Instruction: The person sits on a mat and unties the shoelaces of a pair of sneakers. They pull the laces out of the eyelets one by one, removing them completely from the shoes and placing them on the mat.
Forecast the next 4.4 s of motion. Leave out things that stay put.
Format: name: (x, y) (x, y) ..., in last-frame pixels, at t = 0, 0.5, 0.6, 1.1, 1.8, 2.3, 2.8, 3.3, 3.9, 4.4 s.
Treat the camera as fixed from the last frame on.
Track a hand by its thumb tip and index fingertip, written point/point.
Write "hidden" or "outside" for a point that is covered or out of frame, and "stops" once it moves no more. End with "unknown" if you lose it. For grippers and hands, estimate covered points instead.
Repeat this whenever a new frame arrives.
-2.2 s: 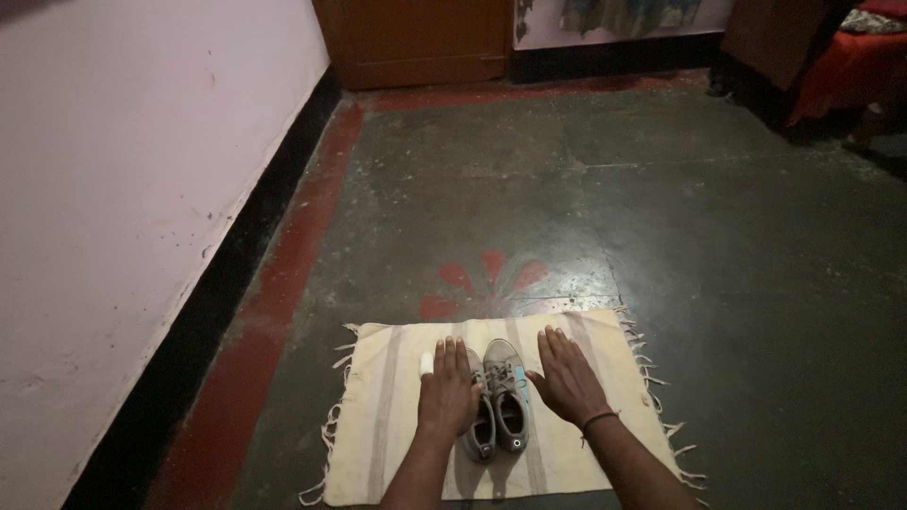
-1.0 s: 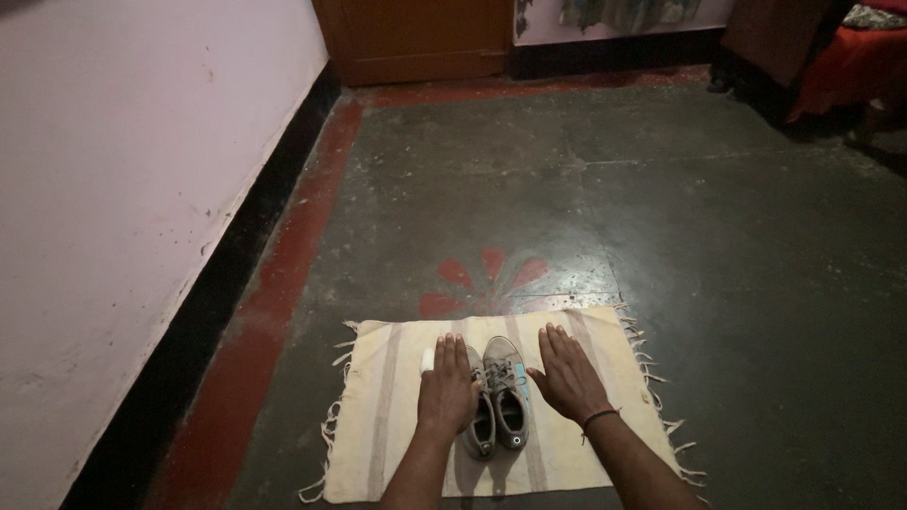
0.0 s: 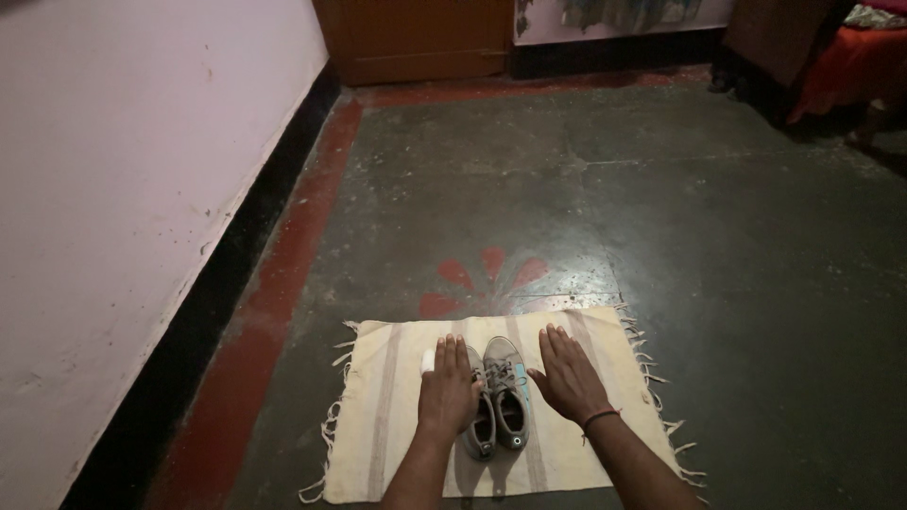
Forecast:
grey sneaker with blue patch: (509, 391) (509, 391) (509, 391) (509, 391) (513, 377) (505, 365) (500, 352) (499, 329) (497, 316) (507, 310)
grey shoelace: (505, 374) (505, 374) (505, 374) (505, 374) (513, 363) (506, 353) (499, 337) (493, 313) (489, 299) (499, 293)
left hand: (480, 383)/(456, 338) (487, 365)/(465, 328) (487, 369)/(465, 339) (474, 378)/(459, 374) (482, 376)/(465, 370) (511, 381)/(460, 357) (495, 362)/(467, 335) (483, 340)/(466, 322) (493, 327)/(453, 294) (494, 323)/(479, 290)
right hand: (529, 370)/(545, 332) (514, 357)/(529, 324) (514, 359)/(532, 329) (525, 368)/(545, 372) (527, 378)/(535, 385) (525, 369)/(527, 372) (517, 362)/(521, 357) (501, 338)/(506, 310) (512, 330)/(526, 289) (520, 330)/(535, 285)

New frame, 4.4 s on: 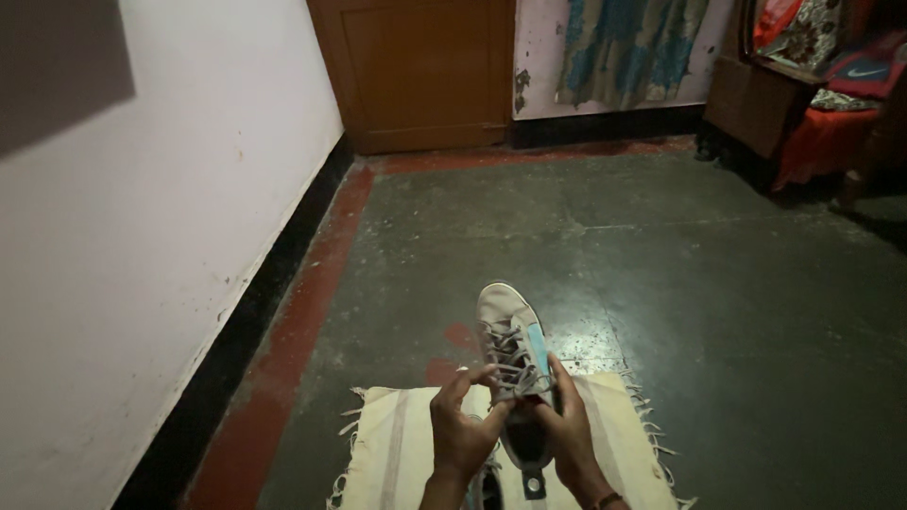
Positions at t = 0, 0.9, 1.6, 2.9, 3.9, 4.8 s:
grey sneaker with blue patch: (519, 378) (523, 357) (516, 371) stops
grey shoelace: (510, 360) (511, 339) (509, 346) stops
left hand: (509, 402)/(493, 366) (508, 360)/(506, 356) (482, 350)/(484, 352) (390, 322)/(394, 323) (502, 343)/(514, 337) (490, 348)/(464, 332)
right hand: (536, 407)/(549, 356) (533, 367)/(542, 331) (532, 379)/(539, 341) (542, 378)/(546, 339) (534, 381)/(541, 340) (534, 380)/(539, 339)

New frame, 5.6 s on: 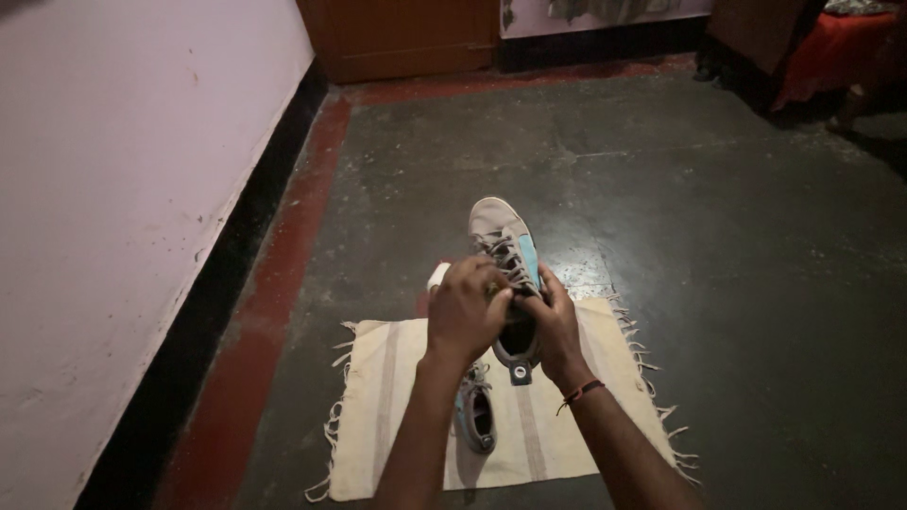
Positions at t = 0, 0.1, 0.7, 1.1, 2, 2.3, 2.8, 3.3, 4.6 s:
left hand: (507, 292)/(499, 288) (504, 283)/(500, 280) (502, 293)/(494, 292) (471, 264)/(479, 255) (464, 249)/(474, 266) (342, 243)/(359, 238) (493, 292)/(483, 279) (387, 248)/(408, 248) (504, 309)/(467, 271)

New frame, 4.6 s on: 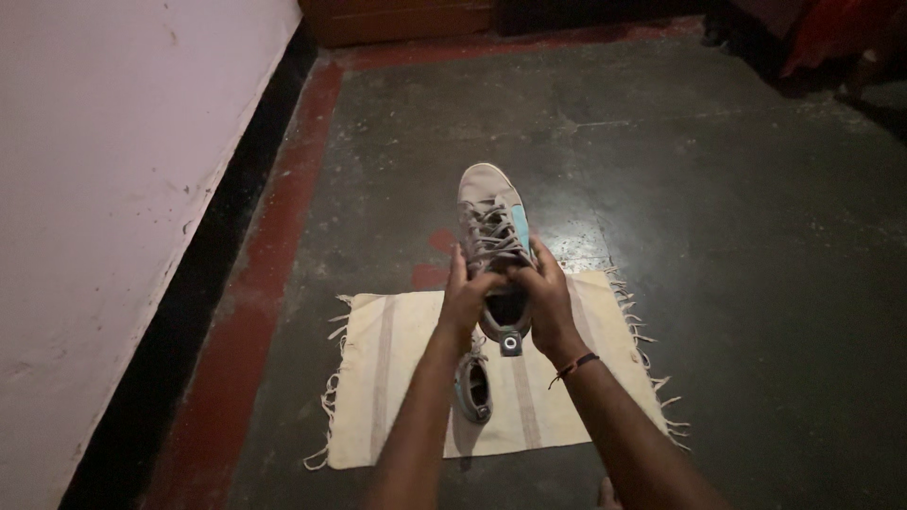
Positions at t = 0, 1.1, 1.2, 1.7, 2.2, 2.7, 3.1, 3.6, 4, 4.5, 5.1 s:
left hand: (499, 279)/(463, 241) (486, 276)/(453, 240) (482, 274)/(472, 251) (469, 276)/(432, 245) (469, 272)/(433, 244) (478, 275)/(457, 229) (499, 266)/(431, 236) (457, 239)/(419, 218) (516, 258)/(510, 244) (491, 245)/(489, 240) (513, 255)/(505, 240)
right hand: (516, 271)/(517, 235) (522, 237)/(519, 232) (558, 223)/(552, 224) (554, 238)/(620, 190) (503, 272)/(522, 266) (515, 250)/(518, 258) (526, 252)/(527, 254) stops

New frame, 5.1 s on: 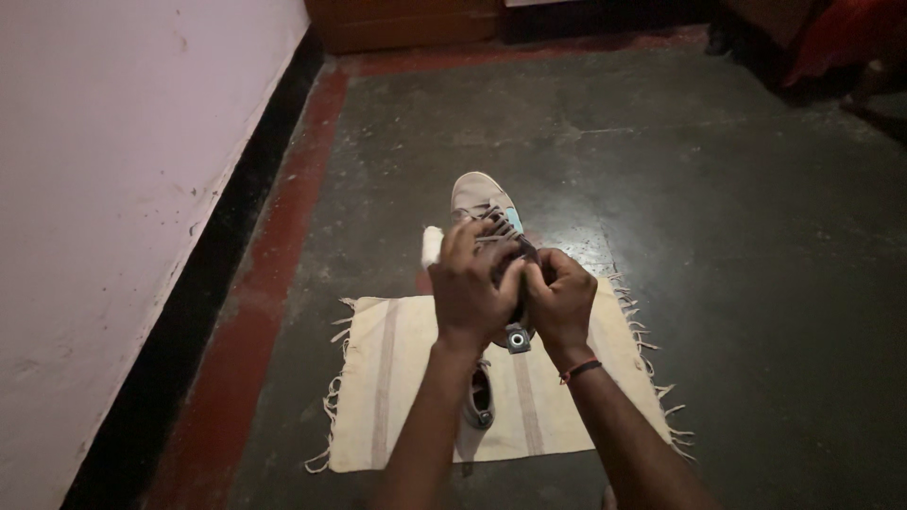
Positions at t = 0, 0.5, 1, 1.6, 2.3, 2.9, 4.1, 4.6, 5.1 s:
left hand: (515, 263)/(507, 248) (433, 238)/(425, 230) (492, 247)/(490, 243) (498, 262)/(476, 270) (471, 258)/(470, 244) stops
right hand: (530, 258)/(532, 263) (531, 256)/(533, 260) (527, 258)/(529, 264) (531, 257)/(534, 263) (533, 254)/(535, 260) (497, 268)/(499, 238) (544, 236)/(542, 239) (494, 262)/(498, 246) (563, 227)/(561, 225)

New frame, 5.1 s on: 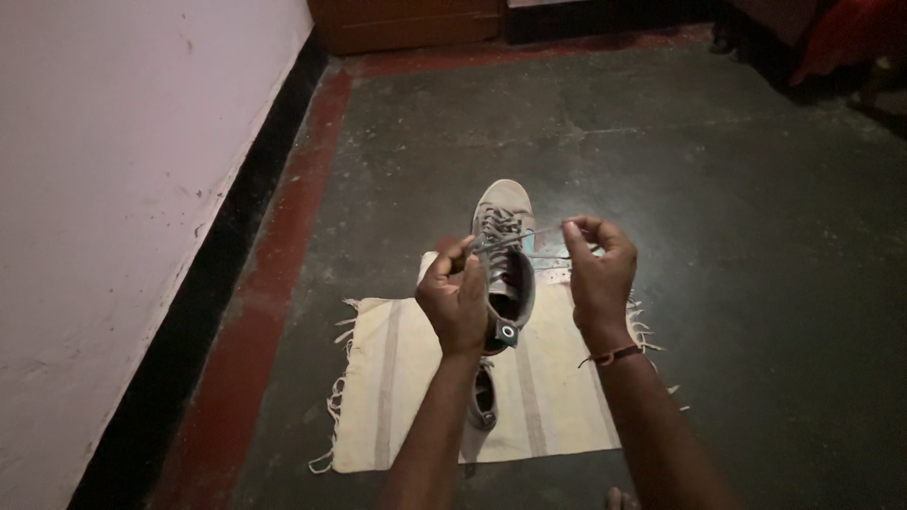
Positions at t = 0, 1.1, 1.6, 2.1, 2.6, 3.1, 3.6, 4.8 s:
left hand: (474, 257)/(471, 241) (470, 255)/(466, 239) (469, 256)/(466, 239) (477, 264)/(475, 247) (508, 264)/(497, 245) (479, 247)/(479, 244) (498, 255)/(493, 254) (509, 260)/(507, 255)
right hand: (568, 227)/(566, 225) (552, 239)/(571, 218) (515, 263)/(532, 263) (537, 245)/(543, 253) (535, 251)/(538, 259) (522, 256)/(528, 264) stops

